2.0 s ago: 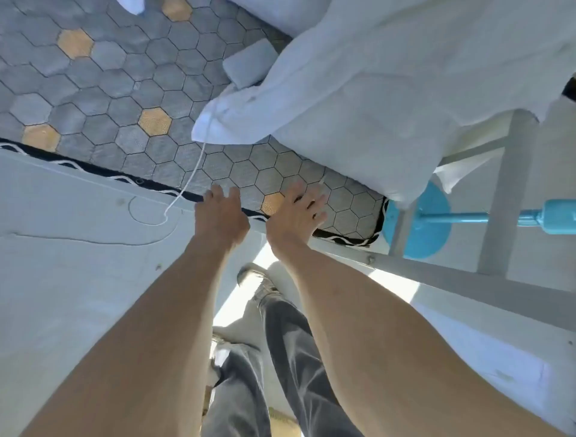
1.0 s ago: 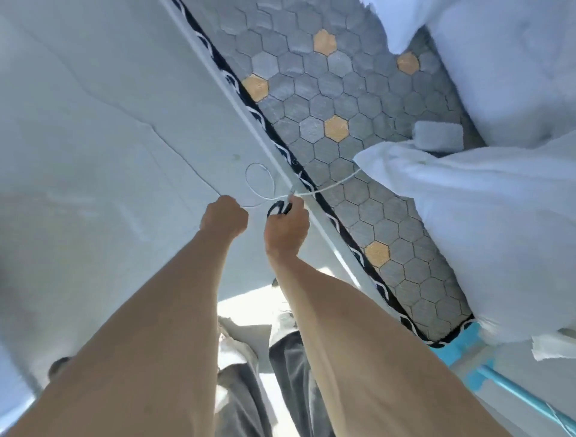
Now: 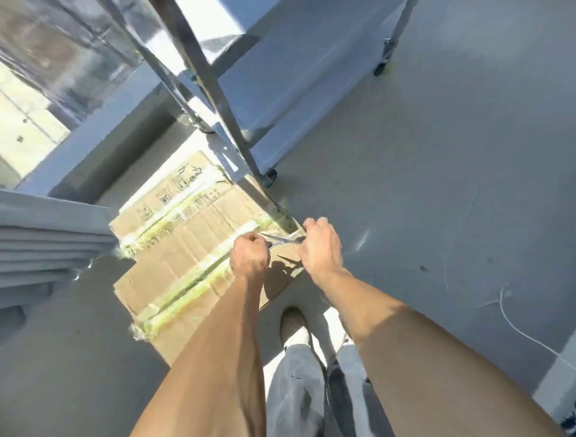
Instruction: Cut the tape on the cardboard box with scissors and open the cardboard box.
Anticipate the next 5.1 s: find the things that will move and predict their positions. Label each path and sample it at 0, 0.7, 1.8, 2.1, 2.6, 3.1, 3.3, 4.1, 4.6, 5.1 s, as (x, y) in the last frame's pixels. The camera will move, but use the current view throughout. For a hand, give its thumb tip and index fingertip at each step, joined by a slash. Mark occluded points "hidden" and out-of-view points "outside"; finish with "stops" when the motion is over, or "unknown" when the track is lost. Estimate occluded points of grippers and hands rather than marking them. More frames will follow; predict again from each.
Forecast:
black-handled scissors: (282, 241) (178, 291) (134, 329) (141, 342) (155, 333) (175, 315) (195, 297) (251, 253) (259, 251) (265, 249)
left hand: (258, 243)/(269, 244) (171, 322)/(147, 317) (161, 340)/(141, 341) (157, 338)/(135, 341) (158, 337)/(133, 341) (160, 333)/(139, 338) (165, 329)/(136, 336) (225, 279)/(215, 274) (238, 269)/(230, 258) (231, 272)/(225, 262)
right hand: (306, 242)/(305, 233) (206, 285)/(194, 281) (158, 305)/(155, 311) (156, 323)/(157, 321) (161, 315)/(167, 313) (174, 303)/(179, 298) (193, 287)/(194, 285) (248, 240)/(248, 235) (254, 237)/(255, 233) (265, 230)/(265, 226)

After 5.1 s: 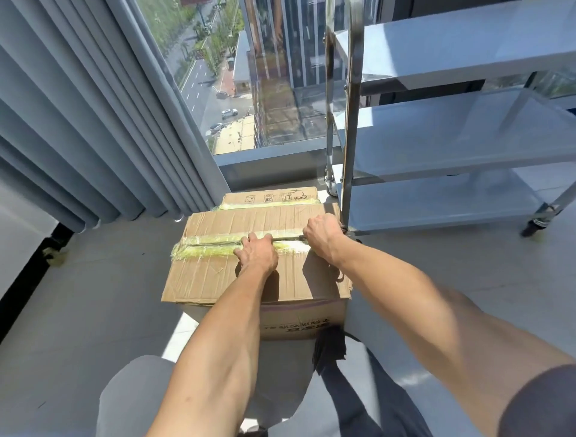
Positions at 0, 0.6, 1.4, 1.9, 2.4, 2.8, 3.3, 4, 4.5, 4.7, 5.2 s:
black-handled scissors: (304, 239) (300, 242) (335, 235) (328, 207) (310, 225) (317, 224) (306, 251) (321, 253) (351, 242) (352, 244) (349, 234)
taped cardboard box: (259, 259) (259, 259) (261, 256) (262, 268) (260, 280) (263, 280) (258, 275) (258, 275) (253, 262) (251, 262) (259, 259)
left hand: (265, 250)/(267, 242) (283, 250)/(273, 248) (292, 247)/(290, 247) (280, 232)/(273, 244) (264, 291)/(262, 290) (286, 264)/(289, 273) (298, 262)/(302, 261) (313, 261)/(317, 258) (307, 245)/(307, 250) (295, 239)/(305, 239) (295, 235)/(299, 227)
right hand: (316, 230)/(318, 230) (308, 234)/(310, 235) (346, 227)/(347, 230) (345, 213)/(340, 210) (320, 232)/(315, 220) (322, 240)/(322, 230) (328, 235)/(338, 227) (331, 247)/(336, 250) (352, 254)/(360, 246) (354, 263)/(362, 252) (349, 251)/(355, 241)

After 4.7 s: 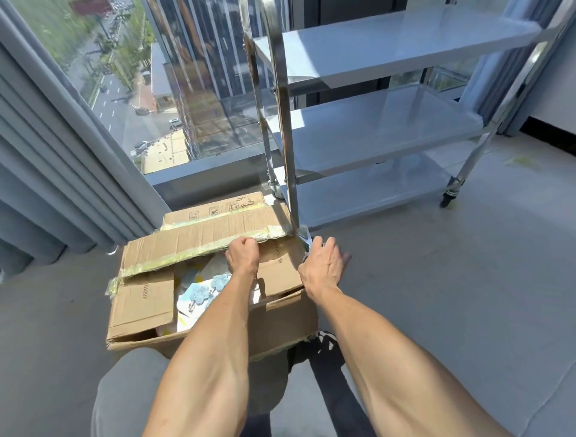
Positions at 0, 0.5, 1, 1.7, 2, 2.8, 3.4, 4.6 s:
black-handled scissors: (307, 241) (303, 232) (299, 232) (305, 236) (343, 222) (264, 210) (267, 212) outside
taped cardboard box: (209, 279) (216, 275) (217, 274) (221, 276) (225, 267) (213, 268) (215, 261) hidden
left hand: (251, 247)/(261, 245) (250, 242)/(253, 234) (250, 245)/(250, 236) (250, 242)/(246, 229) (238, 222)/(226, 204) (222, 214)/(221, 220) (222, 224)/(221, 217) outside
right hand: (312, 259)/(318, 246) (306, 248)/(310, 237) (302, 246)/(303, 240) (304, 251)/(309, 240) (339, 232)/(348, 231) (269, 215)/(271, 204) (269, 215)/(267, 214) outside

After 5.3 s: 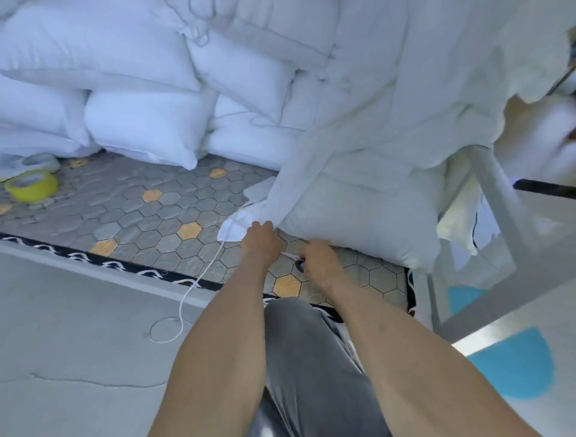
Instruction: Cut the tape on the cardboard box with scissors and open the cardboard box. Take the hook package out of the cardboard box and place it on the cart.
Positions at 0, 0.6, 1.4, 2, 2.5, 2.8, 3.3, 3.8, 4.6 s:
black-handled scissors: (298, 260) (292, 271) hidden hidden hidden hidden hidden hidden hidden
left hand: (271, 239)/(269, 234) (105, 305)/(108, 290) unknown
right hand: (308, 262)/(307, 264) (177, 275)/(177, 272) outside unknown

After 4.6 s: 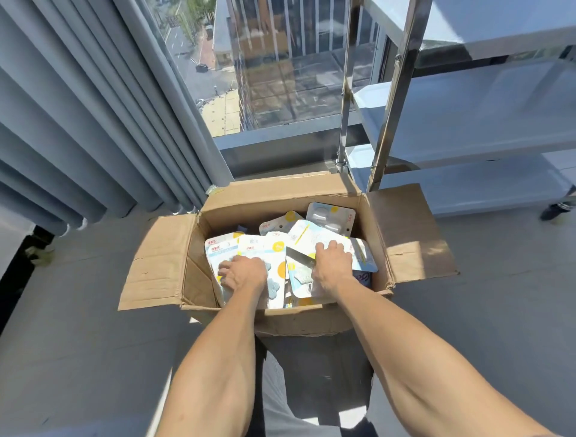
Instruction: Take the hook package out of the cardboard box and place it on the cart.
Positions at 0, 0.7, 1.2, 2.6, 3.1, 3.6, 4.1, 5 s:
blue flower hook package: (264, 270) (262, 270) (262, 270) (262, 268) (265, 258) (419, 158) outside outside
blue flower hook package: (315, 245) (324, 258) (331, 258) (314, 267) (329, 253) outside outside outside
left hand: (252, 261)/(235, 264) (262, 274)/(248, 267) (256, 274)/(252, 280) (262, 270)/(253, 272) (262, 254)/(256, 258) (457, 98)/(428, 121) outside outside
right hand: (318, 266)/(322, 248) (341, 256)/(343, 251) (324, 265)/(326, 251) (317, 263)/(319, 260) (330, 255)/(332, 260) outside outside outside

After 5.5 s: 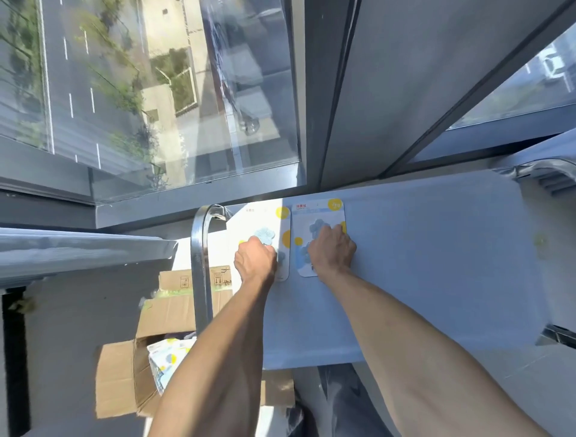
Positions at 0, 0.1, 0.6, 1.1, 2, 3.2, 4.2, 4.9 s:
pale green hook package: (194, 389) (194, 389) (194, 389) (194, 389) (194, 389) (196, 386) (208, 382) (207, 389)
left hand: (261, 249)/(259, 252) (261, 251)/(258, 255) (264, 286)/(261, 286) outside (186, 380)/(187, 372) (192, 386)/(191, 382) (187, 384)/(184, 385) (185, 380)/(183, 379)
right hand: (319, 236)/(326, 233) (316, 237)/(324, 233) (318, 277)/(323, 267) outside/(260, 429) (219, 377)/(222, 363) (214, 374)/(214, 384) (220, 383)/(218, 367) (220, 378)/(223, 372)

